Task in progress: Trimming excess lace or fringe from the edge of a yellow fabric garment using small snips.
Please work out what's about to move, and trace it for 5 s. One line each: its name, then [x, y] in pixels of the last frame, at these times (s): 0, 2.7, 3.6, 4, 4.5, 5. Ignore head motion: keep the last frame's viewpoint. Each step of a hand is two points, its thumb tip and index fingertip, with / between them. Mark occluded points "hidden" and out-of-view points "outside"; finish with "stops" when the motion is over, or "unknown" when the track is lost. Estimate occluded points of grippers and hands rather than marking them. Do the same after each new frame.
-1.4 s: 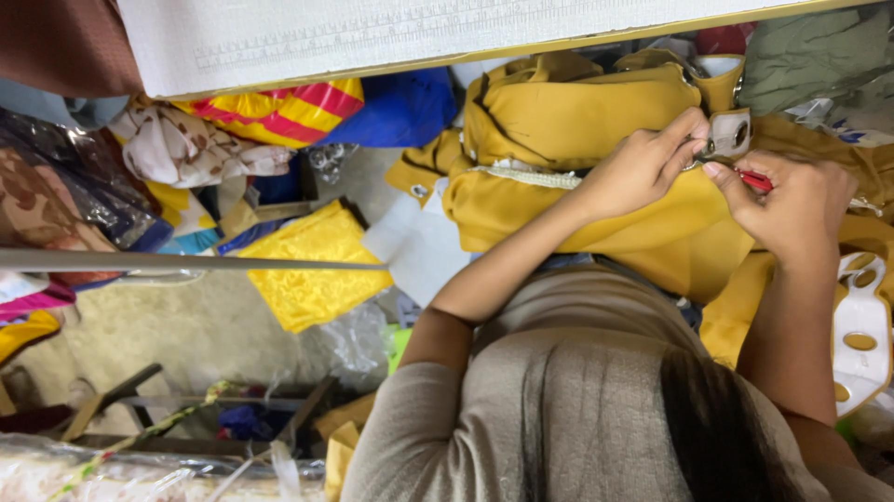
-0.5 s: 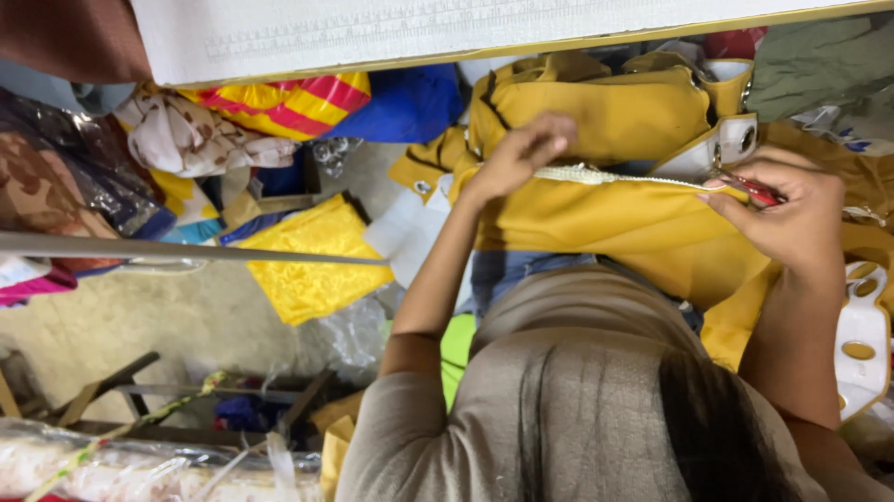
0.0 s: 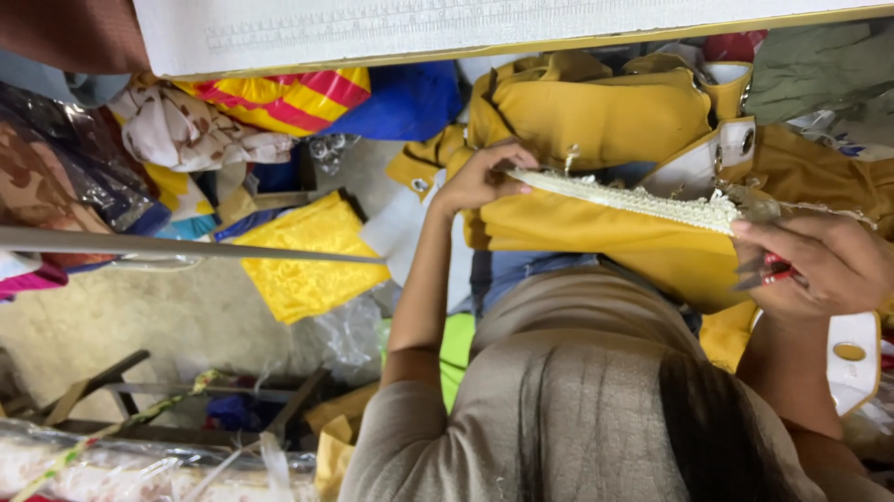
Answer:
red thread snips: [773, 269] hidden [766, 198] [758, 205] [724, 198] [733, 181]
mustard yellow fabric with white lace trim: [636, 230] [662, 177] [642, 182] [646, 191] [645, 199] [650, 198]
left hand: [530, 193]/[533, 167] [637, 214]/[666, 168] [614, 216]/[601, 210] [636, 202]/[640, 200] [634, 203]/[639, 179] [640, 201]/[646, 166]
right hand: [766, 254]/[750, 217] outside/[879, 185] [688, 206]/[715, 171] [685, 211]/[700, 189] [660, 190]/[675, 180] [675, 172]/[684, 171]

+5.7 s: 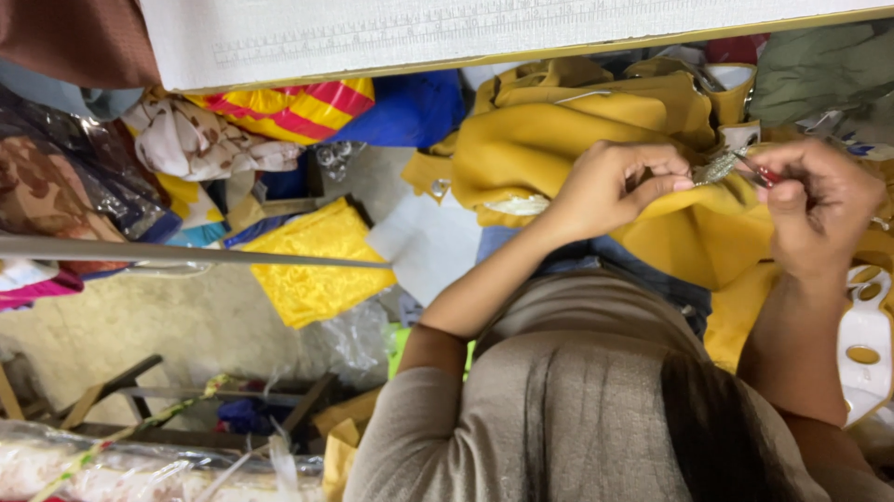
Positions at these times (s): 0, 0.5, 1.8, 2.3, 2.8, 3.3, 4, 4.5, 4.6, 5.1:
red thread snips: [757, 172] [751, 199] [746, 195] [742, 195] [739, 193] [738, 192] [731, 187] [724, 189] [721, 187] [712, 170]
left hand: [690, 182]/[682, 185] [686, 179]/[679, 178] [676, 171]/[671, 173] [673, 172]/[668, 168] [673, 169]/[662, 170] [673, 166]/[662, 170] [666, 161]/[656, 155] [659, 156]/[653, 134] [658, 160]/[647, 135] [643, 142]/[609, 134]
right hand: [778, 186]/[752, 159] [702, 184]/[726, 197] [697, 175]/[721, 192] [695, 178]/[724, 196] [697, 178]/[724, 196] [690, 174]/[720, 186] [688, 179]/[727, 180] [675, 180]/[716, 192] [675, 176]/[716, 189] [645, 206]/[665, 148]

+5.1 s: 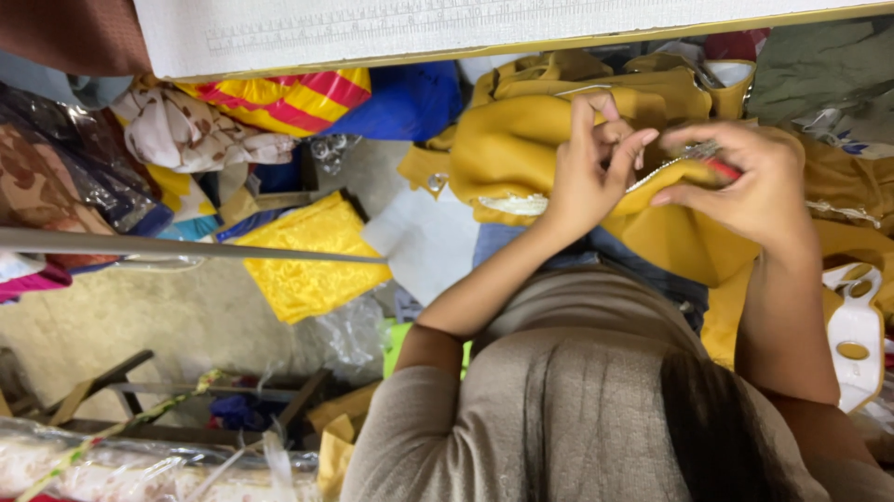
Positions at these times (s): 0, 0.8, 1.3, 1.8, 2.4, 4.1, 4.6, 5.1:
red thread snips: [717, 165] [736, 174] [768, 181] [725, 184] [711, 194] [711, 165] [802, 196] hidden
mustard yellow fabric with white lace trim: [645, 195] [650, 189] [650, 201] [660, 188] [656, 197] [632, 183] [629, 164] [675, 175]
left hand: [648, 135]/[613, 126] [626, 171]/[629, 175] [637, 187]/[658, 197] [649, 160]/[656, 166] [646, 171]/[652, 175] [511, 147]/[507, 134] [503, 209]/[513, 188] [623, 213]/[628, 166]
right hand: [647, 200]/[669, 142] [669, 179]/[705, 171] [696, 189]/[725, 169] [688, 175]/[719, 177] [676, 175]/[720, 196] [656, 181]/[687, 160] [748, 150]/[759, 170] outside

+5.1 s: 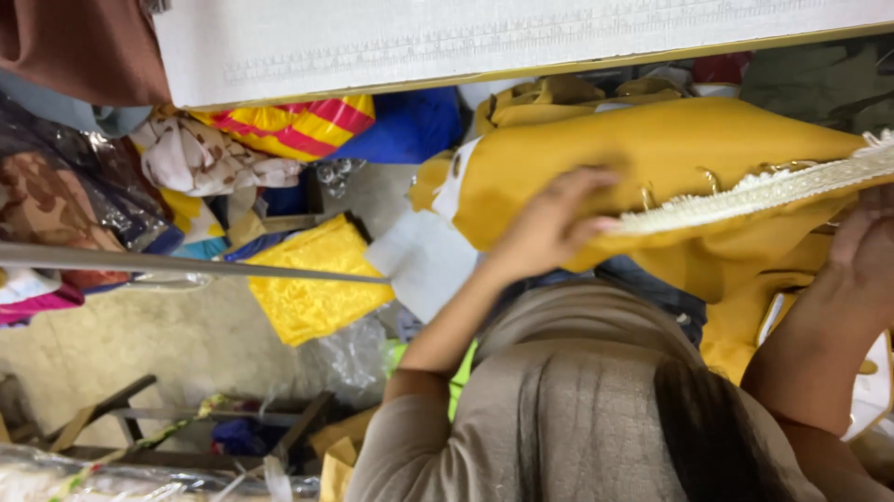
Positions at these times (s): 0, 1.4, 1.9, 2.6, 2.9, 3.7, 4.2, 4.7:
red thread snips: hidden [740, 182] [744, 177] [714, 191] [719, 190] [727, 192] [698, 196] [746, 166]
mustard yellow fabric with white lace trim: [664, 188] [643, 183] [641, 192] [638, 186] [638, 193] [643, 196] stops
left hand: [612, 224]/[616, 179] [683, 215]/[679, 193] [660, 197]/[665, 184] [669, 210]/[666, 198] [672, 196]/[679, 193] [650, 155]/[647, 153] stops
right hand: outside [681, 174]/[693, 177] [687, 160]/[696, 163] [665, 171]/[674, 176] [673, 166]/[682, 169] [699, 175]/[713, 175] [668, 181]/[682, 186] [682, 172]/[704, 148]

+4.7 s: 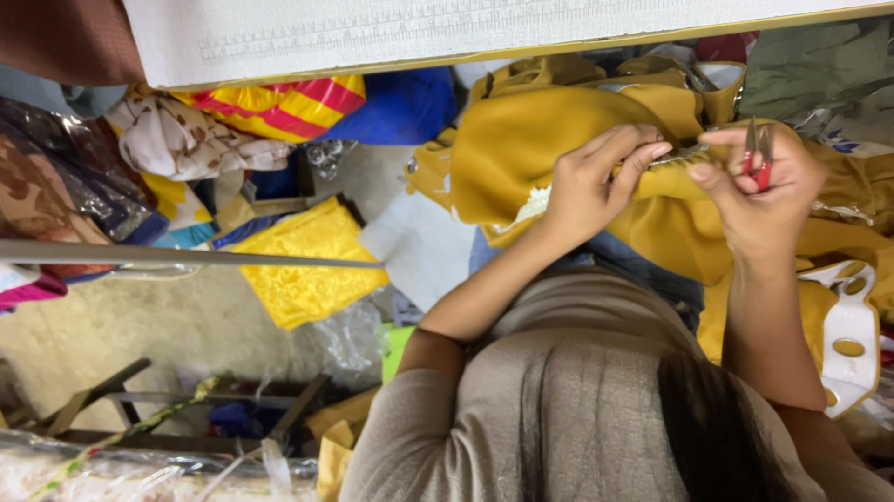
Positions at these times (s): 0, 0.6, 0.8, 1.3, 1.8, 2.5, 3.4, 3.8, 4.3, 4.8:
red thread snips: [756, 158] [710, 172] [700, 173] [720, 160] [726, 179] [698, 183] [724, 172] [760, 201] [718, 182] [693, 176]
left hand: [658, 151]/[656, 145] [661, 187]/[655, 140] [656, 183]/[648, 136] [672, 174]/[672, 177] [658, 152]/[650, 161] [641, 132]/[631, 147] [582, 127]/[548, 90] [627, 193]/[648, 168] [654, 197]/[635, 194] [654, 192]/[631, 189]
right hand: [688, 163]/[712, 137] [664, 165]/[664, 159] [668, 158]/[675, 154] [681, 149]/[682, 157] [698, 166]/[712, 165] [671, 171]/[691, 174] [674, 162]/[701, 159] [723, 149]/[735, 183] [665, 190]/[680, 162] [643, 172]/[661, 169]

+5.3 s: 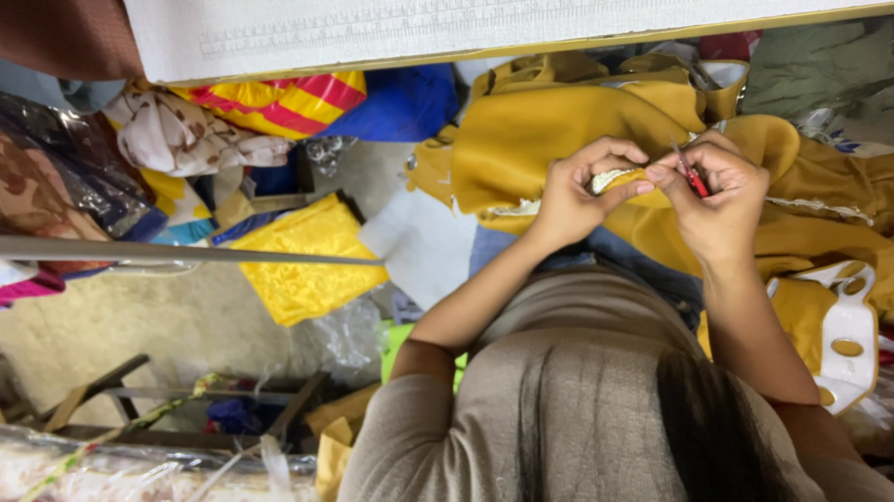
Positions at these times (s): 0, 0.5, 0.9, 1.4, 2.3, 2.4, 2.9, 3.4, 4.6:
red thread snips: [691, 174] [694, 170] [716, 168] [750, 171] [733, 182] [752, 183] [723, 181] [729, 159] [852, 155]
mustard yellow fabric with white lace trim: [638, 188] [640, 190] [643, 190] [656, 196] [656, 195] [657, 194] [657, 193] [642, 183] [655, 178]
left hand: [651, 187]/[641, 161] [643, 186]/[642, 170] [653, 185]/[666, 165] [696, 158]/[703, 163] [680, 132]/[682, 130] [677, 132]/[679, 130] [681, 138]/[678, 139] [590, 112]/[580, 71] [556, 199]/[510, 182]
right hand: [650, 159]/[659, 166] [657, 153]/[672, 158] [677, 143]/[683, 148] [704, 146]/[720, 149] [697, 164]/[719, 172] [713, 162]/[741, 173] [692, 155]/[715, 179] [672, 166]/[699, 157] [769, 167]/[804, 144]

